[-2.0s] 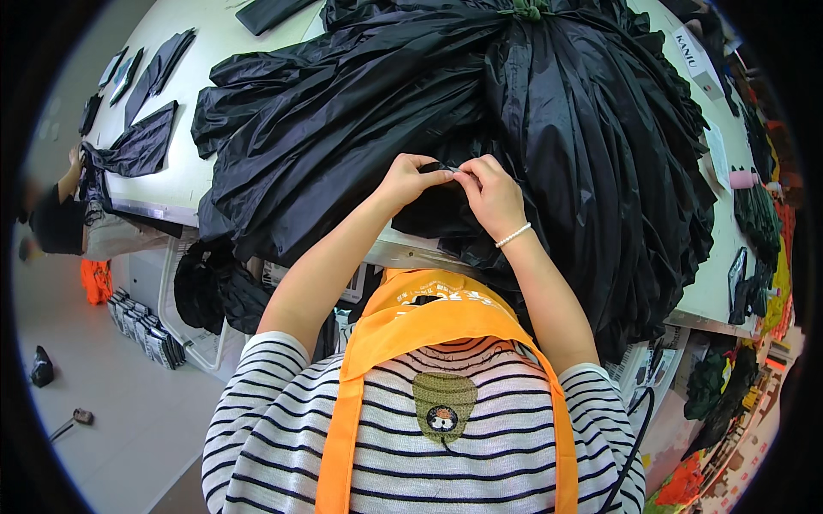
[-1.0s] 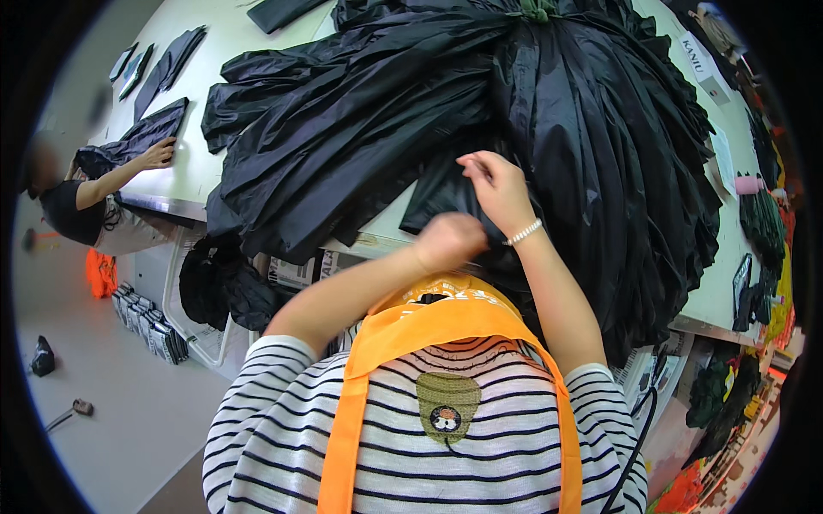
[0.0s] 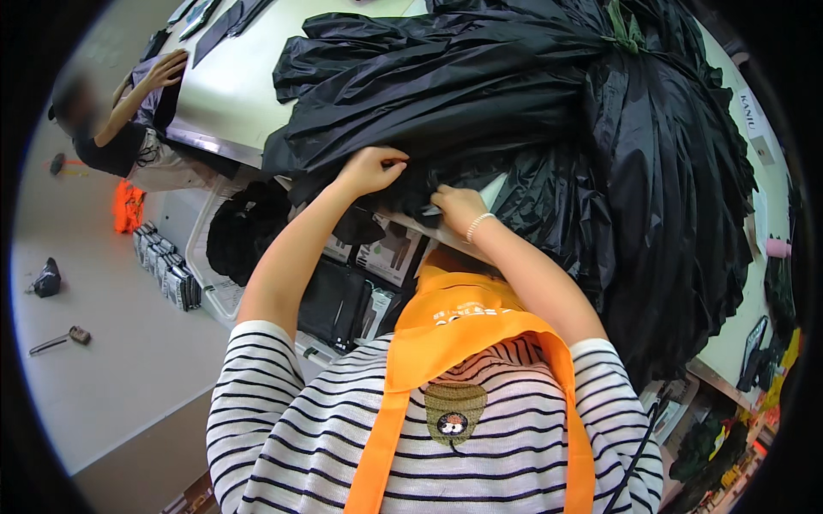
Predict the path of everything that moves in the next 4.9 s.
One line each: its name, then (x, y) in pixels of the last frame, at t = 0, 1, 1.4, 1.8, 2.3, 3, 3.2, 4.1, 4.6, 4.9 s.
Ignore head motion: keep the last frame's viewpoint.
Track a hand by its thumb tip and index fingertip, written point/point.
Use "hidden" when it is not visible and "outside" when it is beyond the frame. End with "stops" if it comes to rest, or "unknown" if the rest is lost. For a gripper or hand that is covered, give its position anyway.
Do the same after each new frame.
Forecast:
thread snips: (564, 224) (590, 237) (588, 248) (578, 234) (567, 240) (578, 219) (576, 223) (542, 271) (506, 247) (420, 244)
black nylon pant leg: (405, 190) (502, 230) (512, 249) (504, 267) (529, 268) (527, 256) (529, 255) (495, 252) (453, 253) (453, 253)
black nylon pant leg: hidden hidden hidden hidden hidden hidden hidden hidden (354, 184) (366, 243)
left hand: (400, 167)/(405, 157) (473, 175)/(484, 178) (471, 182)/(481, 164) (512, 196)/(529, 195) (529, 196)/(544, 183) (542, 209)/(542, 206) (541, 202)/(542, 199) (476, 236)/(483, 209) (383, 167)/(377, 162) (381, 137)/(376, 142)
right hand: (446, 211)/(437, 205) (562, 223)/(570, 222) (573, 229)/(582, 213) (554, 230)/(547, 239) (550, 227)/(560, 218) (573, 218)/(581, 205) (572, 223)/(578, 219) (531, 274)/(528, 267) (483, 251)/(486, 242) (400, 253)/(410, 242)

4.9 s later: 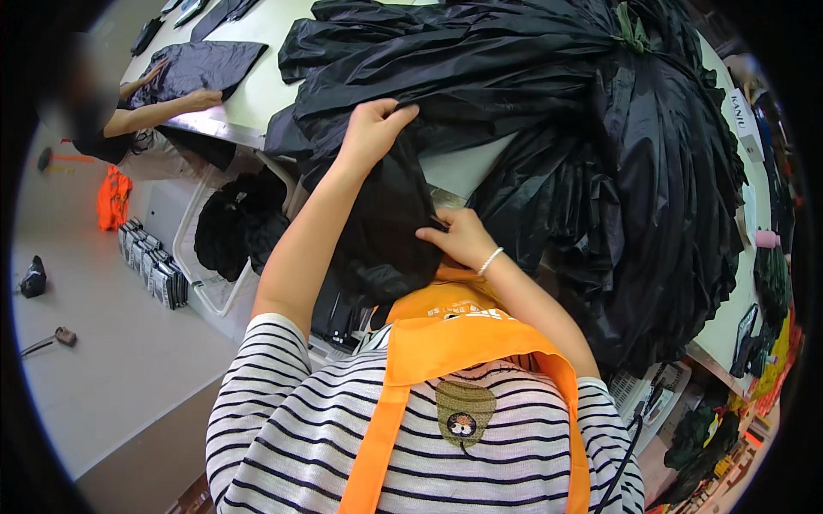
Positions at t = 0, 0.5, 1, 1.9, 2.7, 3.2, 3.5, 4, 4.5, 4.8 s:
thread snips: (441, 222) (501, 171) (588, 190) (613, 183) (624, 249) (613, 263) (592, 238) (603, 225) (541, 261) (546, 242)
black nylon pant leg: (388, 218) (449, 174) (453, 229) (535, 224) (553, 229) (560, 246) (556, 252) (555, 248) (513, 239) (499, 229)
left hand: (413, 110)/(405, 116) (445, 208)/(439, 165) (385, 220)/(399, 193) (511, 134)/(521, 146) (529, 213)/(508, 207) (541, 236)/(555, 227) (535, 244)/(552, 237) (558, 283)/(573, 276) (498, 243)/(499, 225) (401, 173)/(400, 164)
right hand: (421, 230)/(430, 220) (499, 139)/(475, 140) (553, 195)/(544, 191) (586, 179)/(578, 184) (599, 216)/(621, 225) (589, 249)/(609, 239) (597, 246)/(594, 229) (595, 232)/(595, 208) (536, 266)/(539, 255) (533, 240)/(531, 235)

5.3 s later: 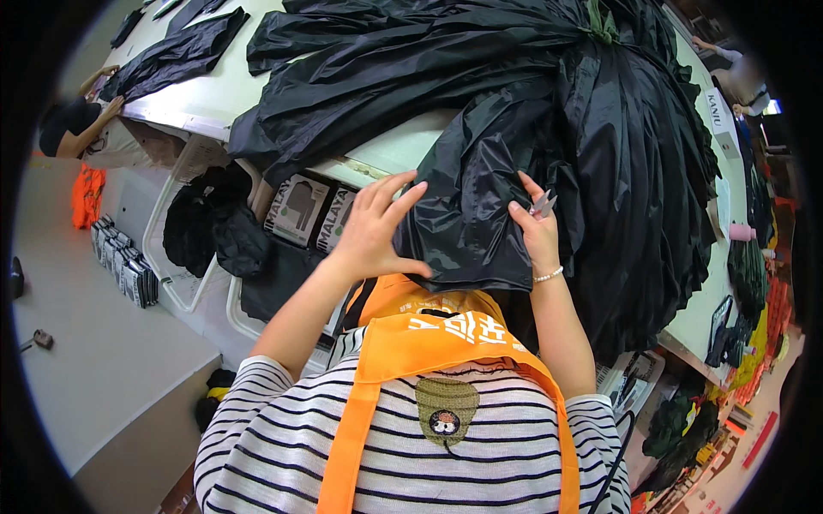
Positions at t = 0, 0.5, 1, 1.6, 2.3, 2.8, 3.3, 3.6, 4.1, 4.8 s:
thread snips: (541, 206) (571, 210) (589, 232) (556, 233) (541, 249) (566, 235) (566, 235) (562, 244) (565, 239) (517, 292)
black nylon pant leg: (469, 231) (489, 230) (502, 239) (489, 240) (491, 241) (485, 255) (487, 248) (485, 252) (483, 254) (487, 262)
left hand: (430, 269)/(429, 194) (482, 283)/(501, 249) (466, 244)/(466, 239) (498, 224)/(501, 228) (510, 203)/(512, 218) (522, 235)/(519, 219) (529, 228)/(522, 224) (533, 231)/(527, 226) (539, 233)/(533, 227) (310, 138)/(294, 124)
right hand: (509, 205)/(516, 175) (539, 203)/(544, 176) (560, 225)/(567, 208) (531, 237)/(526, 236) (541, 227)/(547, 224) (550, 213)/(553, 216) (555, 229)/(567, 218) (554, 244)/(562, 238) (554, 236)/(565, 230) (513, 294)/(517, 272)

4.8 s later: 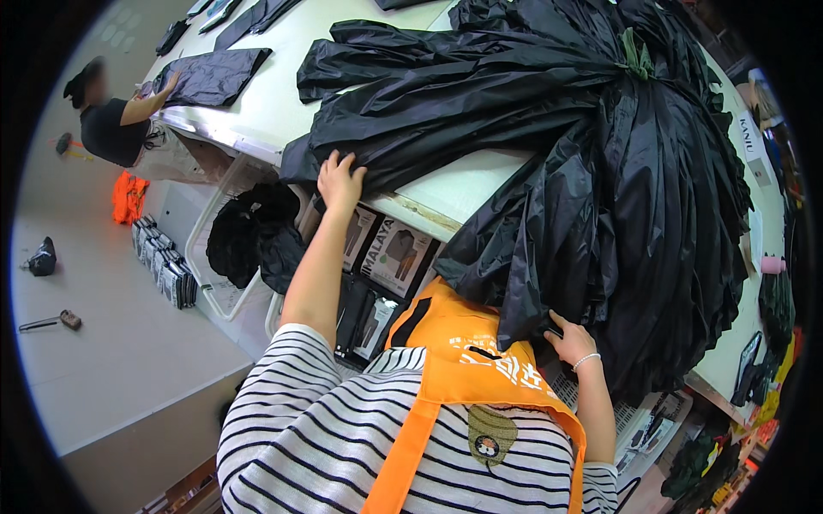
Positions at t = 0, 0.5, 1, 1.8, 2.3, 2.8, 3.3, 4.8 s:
thread snips: (553, 333) (571, 311) (594, 280) (620, 316) (632, 321) (622, 327) (624, 317) (618, 353)
black nylon pant leg: (360, 152) (467, 256) (516, 300) (555, 307) (574, 305) (579, 309) (570, 312) (582, 317)
left hand: (364, 168)/(349, 153) (514, 329)/(518, 320) (478, 290)/(487, 278) (566, 267)/(570, 276) (592, 284)/(584, 278) (594, 285)/(582, 279) (592, 306)/(591, 299) (575, 293)/(590, 293)
right hand: (549, 335)/(555, 313) (541, 263)/(555, 228) (567, 277)/(586, 256) (600, 315)/(592, 314) (615, 299)/(619, 297) (609, 309)/(614, 302) (614, 297)/(616, 296) (604, 339)/(618, 324)

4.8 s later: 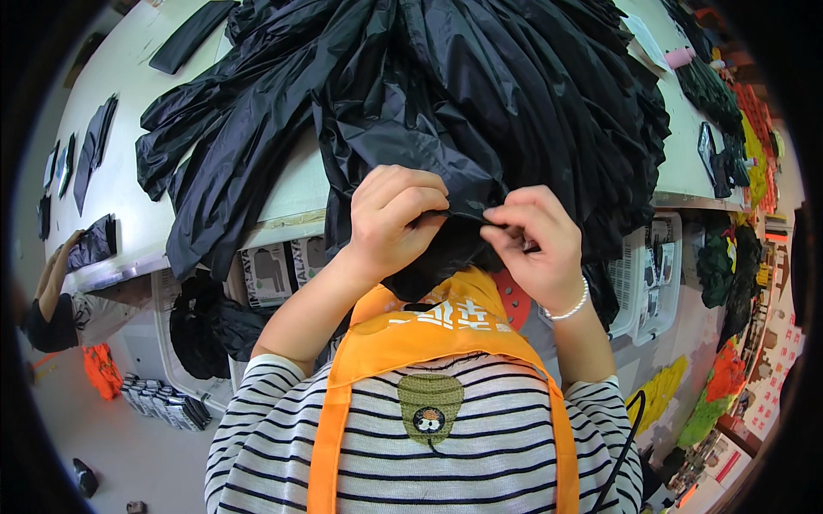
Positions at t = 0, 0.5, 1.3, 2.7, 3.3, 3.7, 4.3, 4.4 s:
thread snips: (522, 239) (501, 233) (489, 242) (361, 215) (460, 160) (524, 131) (598, 189) (606, 190)
black nylon pant leg: (453, 229) (457, 237) (436, 240) (340, 231) hidden hidden hidden hidden
black nylon pant leg: hidden hidden hidden (254, 238) (354, 133) (412, 136) (506, 170) (510, 173)
left hand: (434, 209)/(438, 202) (449, 229)/(448, 224) (445, 252)/(452, 244) (286, 243)/(270, 260) (304, 247)/(317, 236) (359, 186)/(345, 168) (465, 224)/(460, 197) (462, 218)/(457, 208)
right hand: (497, 234)/(498, 210) (491, 239)/(493, 228) (492, 248)/(491, 243) (343, 228)/(346, 221) (410, 85)/(387, 85) (520, 115)/(505, 118) (573, 170)/(577, 197) (591, 168)/(592, 197)

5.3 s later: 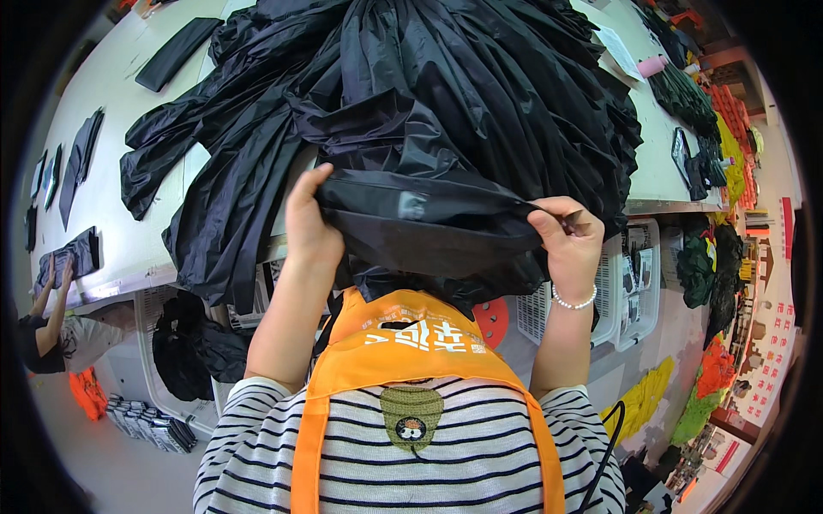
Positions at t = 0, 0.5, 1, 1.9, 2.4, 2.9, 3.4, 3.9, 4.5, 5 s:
thread snips: (564, 225) (566, 221) (552, 198) (477, 215) (460, 209) (494, 205) (547, 286) (509, 243) (409, 150) (446, 237)
black nylon pant leg: (431, 225) (429, 228) (443, 240) (421, 241) (420, 244) (425, 246) (489, 275) (445, 273) hidden hidden
black nylon pant leg: hidden hidden hidden hidden hidden hidden (233, 222) (221, 250) (343, 228) (376, 246)
left hand: (325, 165)/(334, 170) (337, 179)/(334, 161) (426, 230)/(426, 232) (422, 192)/(418, 203) (427, 196)/(424, 207) (428, 208)/(426, 212) (264, 219)/(251, 213) (224, 253)/(221, 257) (331, 290)/(301, 245) (365, 251)/(367, 255)
right hand: (527, 211)/(532, 198) (537, 205)/(531, 219) (520, 188)/(531, 173) (470, 223)/(481, 207) (457, 221)/(469, 206) (460, 222)/(469, 195) (554, 287)/(552, 288) (442, 210)/(425, 195) (390, 163)/(354, 177) (418, 250)/(411, 232)

